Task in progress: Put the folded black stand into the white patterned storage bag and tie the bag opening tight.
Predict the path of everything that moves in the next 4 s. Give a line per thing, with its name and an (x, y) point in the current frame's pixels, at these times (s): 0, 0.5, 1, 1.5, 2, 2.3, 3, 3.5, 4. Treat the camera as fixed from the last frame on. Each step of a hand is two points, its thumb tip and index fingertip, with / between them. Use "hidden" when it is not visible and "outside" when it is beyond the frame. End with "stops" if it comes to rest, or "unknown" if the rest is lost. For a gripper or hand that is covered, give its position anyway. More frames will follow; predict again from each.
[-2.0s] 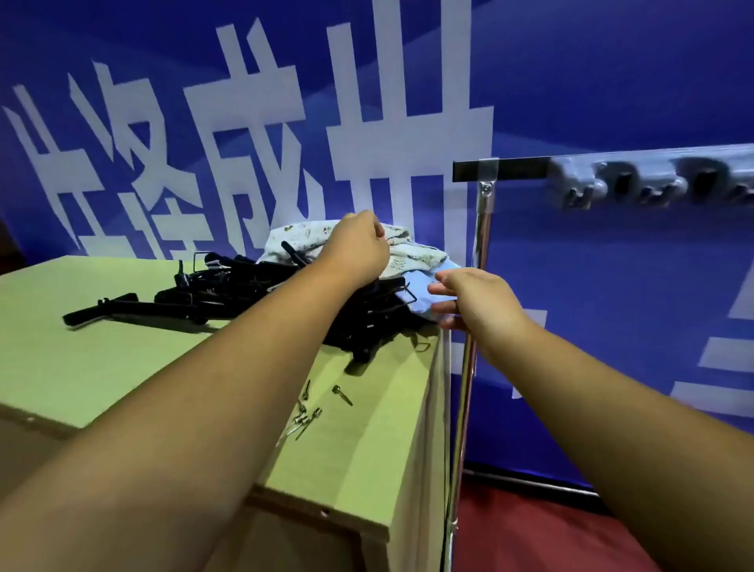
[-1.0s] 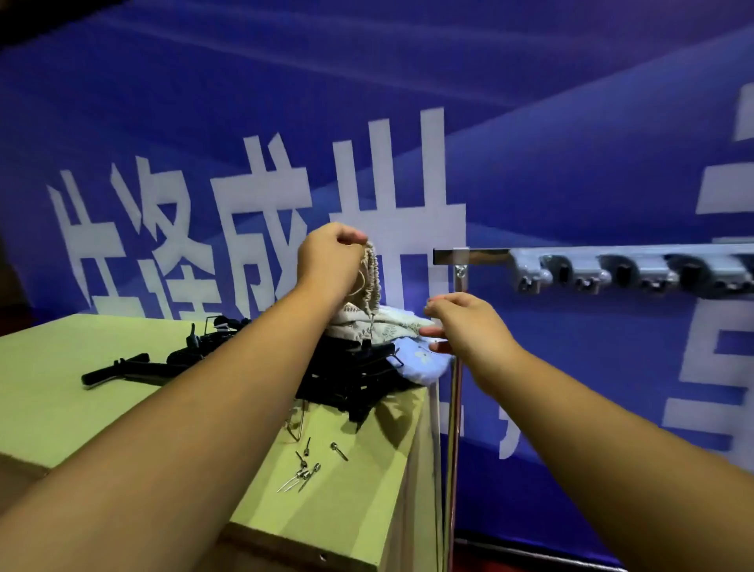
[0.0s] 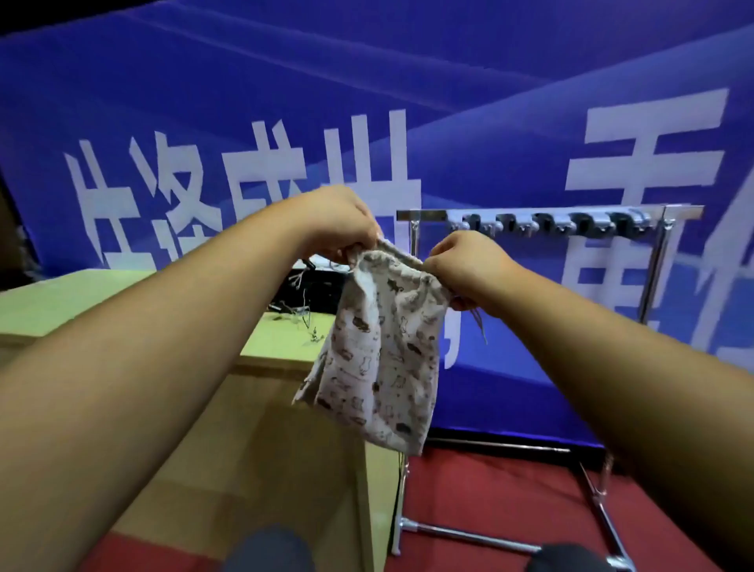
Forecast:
white patterned drawstring bag: (379, 348) (349, 455) (327, 434) (340, 412) (335, 413) (344, 422) (409, 510) (431, 500) (426, 497)
left hand: (363, 244)/(375, 247) (313, 374)/(295, 378) (300, 398)/(309, 384) (312, 359)/(307, 362) (310, 356)/(305, 351) (321, 363)/(321, 358) (403, 439)/(402, 450) (409, 453)/(410, 461) (402, 470)/(399, 466)
right hand: (437, 276)/(434, 285) (351, 366)/(357, 370) (343, 342)/(353, 338) (336, 330)/(348, 333) (352, 343)/(353, 344) (351, 354)/(354, 357) (410, 458)/(412, 457) (445, 464)/(444, 434) (447, 468)/(437, 455)

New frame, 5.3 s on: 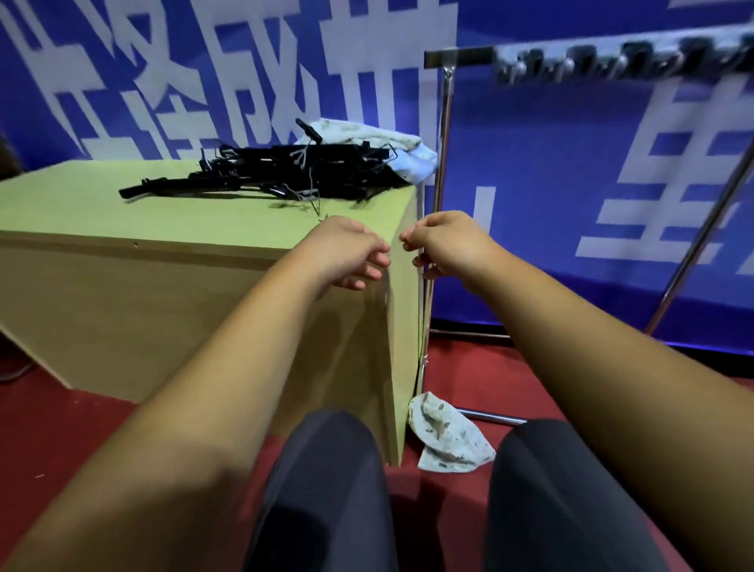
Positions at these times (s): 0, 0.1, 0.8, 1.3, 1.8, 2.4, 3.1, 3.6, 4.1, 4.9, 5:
black folding stand (pump with hose): (313, 154) (313, 154) (321, 151) (324, 157) (310, 121) (326, 42) outside (506, 128) (486, 229) (489, 308) (487, 311)
left hand: (379, 242)/(386, 251) (362, 232)/(369, 240) (294, 156)/(302, 162) (299, 153)/(305, 150) (307, 145)/(311, 147) (312, 2)/(322, 22) outside (425, 5)/outside (446, 47)/outside (503, 240)/(475, 237) (502, 258)/(476, 254)
right hand: (410, 235)/(403, 240) (400, 220)/(393, 228) (344, 141)/(344, 137) (344, 153)/(349, 154) (364, 118)/(358, 119) (384, 68)/(368, 69) (418, 43)/(411, 31) (501, 190)/(496, 174) (504, 294)/(498, 275) (502, 344)/(494, 328) (499, 342)/(490, 327)

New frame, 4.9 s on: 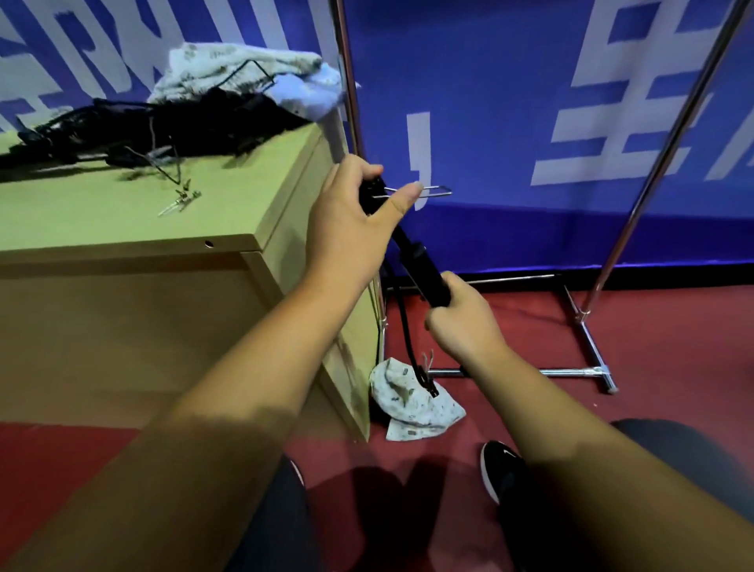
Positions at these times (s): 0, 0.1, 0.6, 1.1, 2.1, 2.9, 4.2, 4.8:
black folding stand (pump with hose): (424, 274) (424, 276) (437, 272) (449, 269) (448, 287) (462, 284) (484, 280) (459, 305)
left hand: (416, 186)/(381, 187) (421, 212)/(389, 209) (399, 266)/(387, 258) (412, 337)/(414, 333) (428, 357)/(433, 349) (447, 363)/(449, 360) (454, 365)/(459, 364) (434, 373)/(429, 357)
right hand: (442, 319)/(429, 302) (438, 317)/(425, 300) (424, 289)/(420, 275) (430, 270)/(432, 256) (439, 250)/(434, 265) (463, 243)/(448, 261) (493, 240)/(470, 256) (469, 306)/(469, 323)

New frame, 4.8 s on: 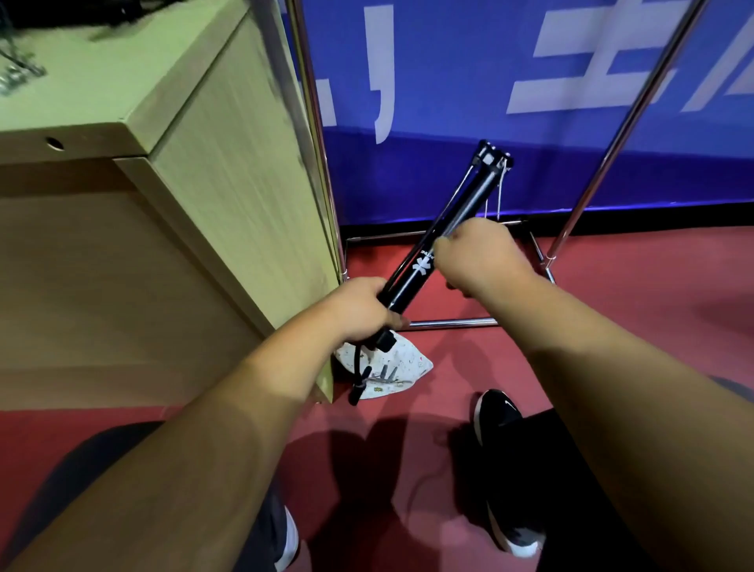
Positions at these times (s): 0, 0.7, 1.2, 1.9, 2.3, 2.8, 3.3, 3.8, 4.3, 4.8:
white patterned drawstring bag: (394, 367) (394, 367) (386, 353) (391, 348) (379, 288) (367, 311) (360, 296) (353, 296) (369, 300) (364, 298)
black folding stand (pump with hose): (434, 245) (473, 323) (438, 296) (431, 292) (436, 288) (418, 325) (422, 273) (441, 277) (450, 292) (458, 299)
left hand: (405, 327)/(399, 309) (434, 325)/(430, 316) (362, 334)/(358, 340) (381, 312)/(373, 325) (384, 240)/(377, 249) (365, 284)/(360, 282) (317, 291)/(333, 267) (332, 265)/(335, 251) (334, 259)/(331, 248) (338, 243)/(339, 253)
right hand: (446, 246)/(447, 267) (471, 342)/(479, 330) (444, 313)/(453, 303) (411, 282)/(417, 282) (394, 257)/(408, 267) (401, 283)/(404, 282) (397, 241)/(397, 241) (406, 247)/(407, 246) (413, 260)/(418, 263) (415, 273)/(419, 262)

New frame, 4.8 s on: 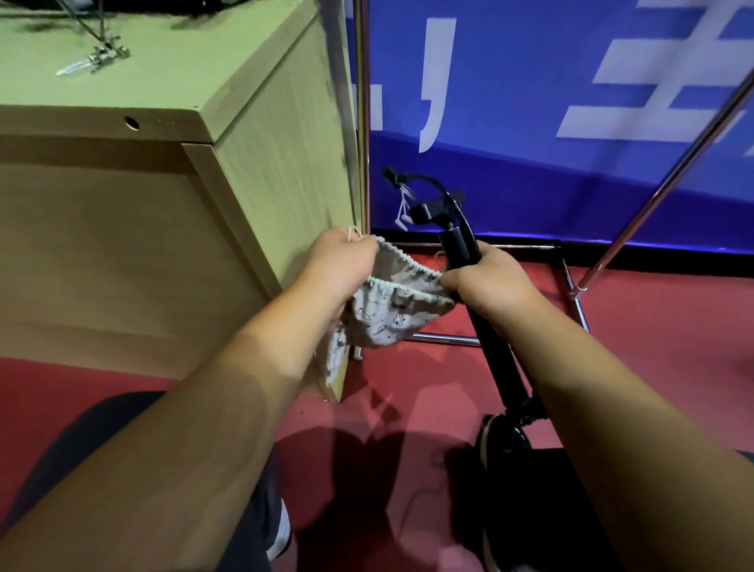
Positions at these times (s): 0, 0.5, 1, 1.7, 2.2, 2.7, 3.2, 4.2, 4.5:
white patterned drawstring bag: (391, 304) (389, 321) (389, 301) (381, 273) (382, 312) (386, 328) (393, 340) (381, 333) (384, 350)
black folding stand (pump with hose): (485, 318) (506, 315) (497, 319) (526, 322) (471, 291) (449, 293) (444, 312) (426, 359) (406, 321)
left hand: (373, 247)/(373, 257) (389, 251)/(372, 271) (365, 249)/(377, 259) (346, 225)/(368, 237) (388, 237)/(383, 260) (392, 247)/(388, 267) (430, 305)/(408, 294) (401, 306)/(420, 306) (376, 321)/(398, 308)
right hand: (445, 287)/(451, 276) (454, 258)/(479, 251) (457, 269)/(459, 262) (476, 298)/(473, 288) (461, 317)/(457, 307) (443, 327)/(438, 319) (426, 344)/(458, 332) (399, 328)/(386, 327) (408, 307)/(391, 309)

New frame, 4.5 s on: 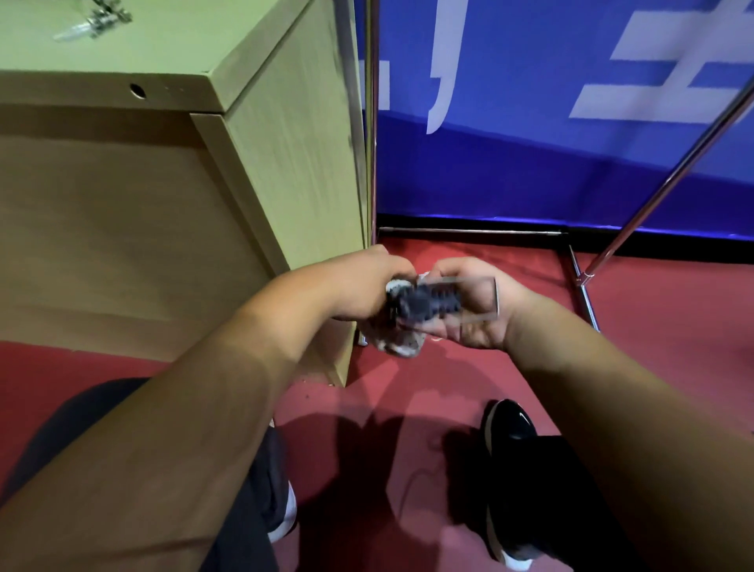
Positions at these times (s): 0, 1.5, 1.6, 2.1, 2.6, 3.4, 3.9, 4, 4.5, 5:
white patterned drawstring bag: (395, 334) (410, 317) (410, 316) (414, 307) (414, 320) (409, 324) (413, 330) (420, 325) (412, 392) (422, 332)
black folding stand (pump with hose): (418, 304) (427, 257) (432, 267) (400, 278) (397, 269) (389, 264) (401, 272) (406, 279) (425, 326) (418, 292)
left hand: (387, 304)/(409, 292) (357, 258)/(366, 250) (370, 258)/(369, 255) (371, 232)/(375, 239) (375, 225)/(390, 225) (383, 223)/(392, 206) (405, 190)/(395, 251) (412, 195)/(399, 264) (394, 218)/(401, 324) (412, 207)/(408, 282)
right hand: (421, 290)/(402, 292) (458, 262)/(457, 285) (461, 262)/(459, 286) (461, 257)/(462, 275) (474, 243)/(456, 228) (469, 230)/(448, 212) (443, 216)/(442, 217) (449, 203)/(435, 237) (443, 236)/(453, 311) (443, 227)/(433, 292)

